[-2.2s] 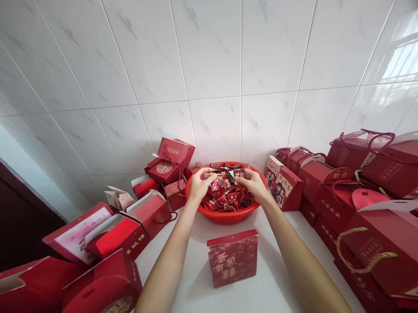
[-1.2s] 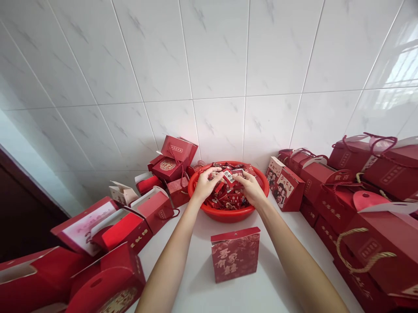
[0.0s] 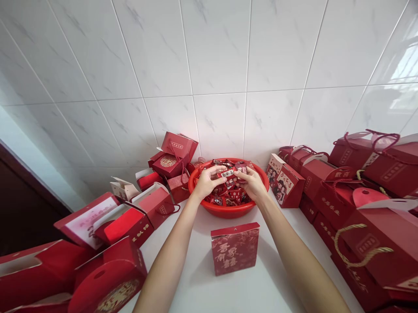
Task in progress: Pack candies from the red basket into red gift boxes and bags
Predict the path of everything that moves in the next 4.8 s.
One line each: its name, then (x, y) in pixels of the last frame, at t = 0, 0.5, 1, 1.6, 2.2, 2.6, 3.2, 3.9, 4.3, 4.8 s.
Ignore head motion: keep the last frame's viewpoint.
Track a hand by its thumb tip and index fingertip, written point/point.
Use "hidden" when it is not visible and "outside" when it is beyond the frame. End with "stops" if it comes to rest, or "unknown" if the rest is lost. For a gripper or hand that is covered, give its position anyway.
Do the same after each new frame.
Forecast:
left hand: (227, 179)/(226, 169) (218, 178)/(220, 177) (214, 201)/(219, 197) (215, 203)/(221, 198) (217, 180)/(219, 177) (215, 191)/(218, 190) (223, 205)/(224, 196) (227, 183)/(226, 178) (217, 177)/(213, 168) (213, 187)/(216, 182)

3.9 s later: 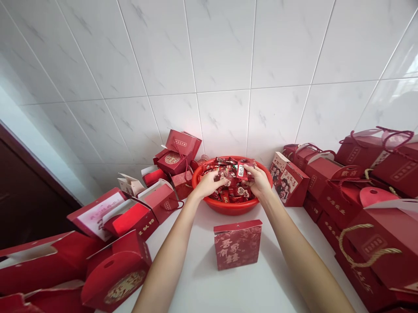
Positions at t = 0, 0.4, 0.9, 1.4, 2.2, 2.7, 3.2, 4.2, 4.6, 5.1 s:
left hand: (230, 180)/(229, 176) (220, 175)/(216, 165) (216, 184)/(219, 180) (218, 184)/(221, 184) (217, 171)/(216, 175) (214, 173)/(216, 172) (228, 189)/(228, 193) (219, 172)/(223, 171) (223, 182)/(223, 169) (225, 179)/(220, 168)
right hand: (241, 165)/(245, 165) (241, 165)/(244, 165) (241, 165)/(245, 165) (241, 164)/(245, 166) (240, 170)/(245, 170) stops

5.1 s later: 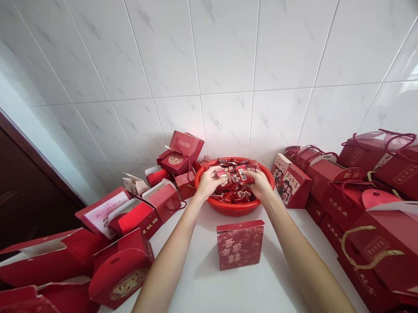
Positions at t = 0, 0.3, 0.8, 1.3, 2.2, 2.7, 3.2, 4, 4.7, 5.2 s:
left hand: (227, 180)/(223, 168) (229, 181)/(224, 169) (224, 178)/(223, 168) (228, 182)/(226, 188) (229, 195)/(229, 198) (228, 197)/(227, 197) (230, 195)/(230, 195) (232, 171)/(231, 173) (235, 178)/(236, 169) (237, 177)/(238, 170)

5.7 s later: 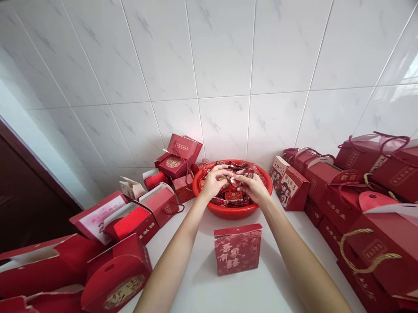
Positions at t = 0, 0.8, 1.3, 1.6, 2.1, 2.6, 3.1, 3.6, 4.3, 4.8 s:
left hand: (227, 179)/(232, 177) (218, 172)/(220, 168) (224, 177)/(230, 171) (225, 181)/(222, 185) (210, 177)/(213, 179) (225, 188)/(217, 186) (220, 179)/(220, 184) (219, 187)/(219, 187) (222, 189)/(225, 184) (222, 169)/(221, 161)
right hand: (234, 176)/(238, 174) (247, 171)/(248, 172) (255, 169)/(253, 168) (255, 169)/(251, 167) stops

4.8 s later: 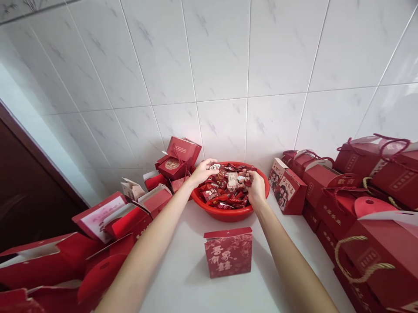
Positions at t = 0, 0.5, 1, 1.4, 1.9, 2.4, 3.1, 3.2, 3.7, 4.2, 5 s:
bunch of red wrapped candies: (244, 178) (243, 179) (243, 179) (243, 179) (242, 180) (242, 177) (251, 172) stops
left hand: (219, 172)/(218, 163) (223, 171)/(219, 164) (215, 175)/(212, 164) (222, 187)/(221, 179) (216, 173)/(218, 165) (225, 171)/(227, 166) (235, 192)/(232, 178) (233, 191)/(230, 178) (215, 177)/(219, 167) (223, 185)/(229, 184) (210, 178)/(215, 174)
right hand: (248, 171)/(245, 170) (245, 173)/(245, 173) (242, 171)/(245, 172) (242, 172)/(244, 172) (242, 172)/(243, 173) (235, 172)/(240, 170) (250, 169)/(253, 169) (249, 168)/(253, 169) stops

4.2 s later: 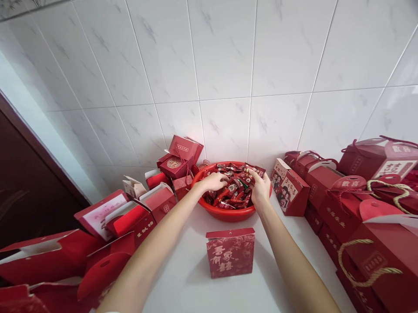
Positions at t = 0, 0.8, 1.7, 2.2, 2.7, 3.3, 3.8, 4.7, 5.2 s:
bunch of red wrapped candies: (253, 173) (253, 173) (253, 173) (251, 173) (251, 173) (251, 173) (251, 172) (249, 173) (240, 187)
left hand: (225, 185)/(231, 184) (211, 178)/(217, 174) (225, 181)/(234, 182) (209, 192)/(211, 190) (219, 176)/(218, 174) (221, 186)/(222, 184) (217, 204)/(225, 198) (212, 179)/(212, 176) (214, 176)/(216, 175)
right hand: (249, 169)/(253, 169) (248, 169)/(253, 169) (247, 170)/(252, 168) (247, 170)/(251, 169) (246, 170)/(250, 169) (246, 170)/(250, 169) (245, 170)/(250, 168) (243, 168)/(244, 167) (228, 187)/(226, 174)

